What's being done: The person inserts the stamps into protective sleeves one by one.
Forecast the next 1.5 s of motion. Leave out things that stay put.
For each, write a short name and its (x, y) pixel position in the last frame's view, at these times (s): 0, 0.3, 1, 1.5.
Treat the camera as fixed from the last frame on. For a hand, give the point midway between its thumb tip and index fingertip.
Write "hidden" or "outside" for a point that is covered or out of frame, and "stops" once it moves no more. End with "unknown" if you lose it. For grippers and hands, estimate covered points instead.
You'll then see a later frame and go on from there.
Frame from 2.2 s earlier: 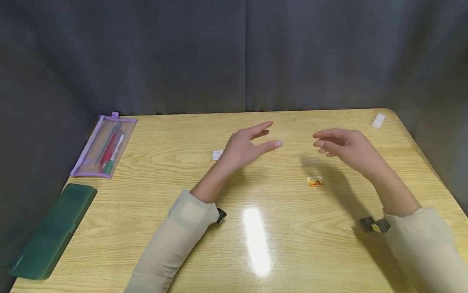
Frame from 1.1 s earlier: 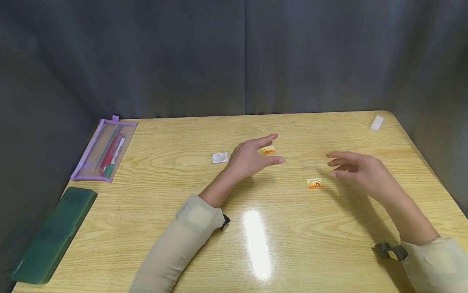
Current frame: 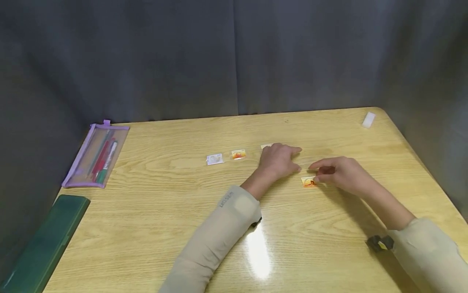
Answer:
clear plastic sleeve: (304, 163) (304, 163) (306, 165) (289, 157)
left hand: (298, 158) (299, 160) (298, 165) (285, 159)

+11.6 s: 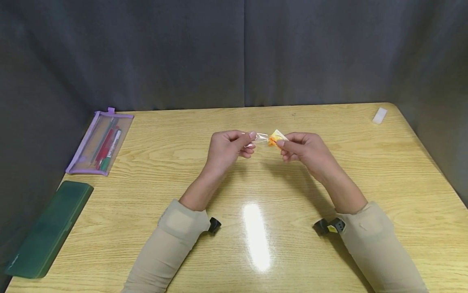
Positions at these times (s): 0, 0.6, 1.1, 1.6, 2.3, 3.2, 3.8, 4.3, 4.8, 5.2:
yellow-orange stamp with red figure: (278, 139) (276, 145) (276, 146) (275, 146) (275, 147) (275, 150) (275, 148) (276, 149) stops
clear plastic sleeve: (258, 139) (257, 141) (257, 142) (259, 143) (259, 143) (259, 146) stops
left hand: (255, 138) (257, 138) (257, 139) (258, 142) (257, 140) (259, 142) (259, 141) (261, 143) stops
right hand: (276, 144) (274, 150) (274, 151) (274, 151) (274, 150) (273, 154) stops

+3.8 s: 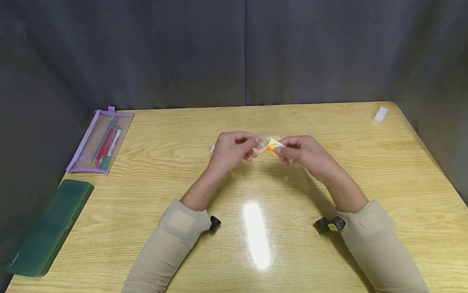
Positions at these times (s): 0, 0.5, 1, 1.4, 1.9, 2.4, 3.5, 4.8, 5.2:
left hand: (260, 140) (261, 142) (262, 146) (261, 144) (262, 145) (264, 148) (266, 144) stops

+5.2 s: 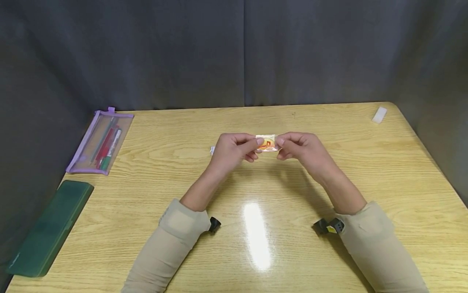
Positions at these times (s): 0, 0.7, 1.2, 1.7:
yellow-orange stamp with red figure: (266, 143) (268, 145) (282, 136) (296, 133)
clear plastic sleeve: (266, 143) (268, 145) (282, 136) (296, 133)
left hand: (263, 143) (260, 143) (272, 134) (284, 130)
right hand: (273, 143) (274, 142) (289, 134) (302, 130)

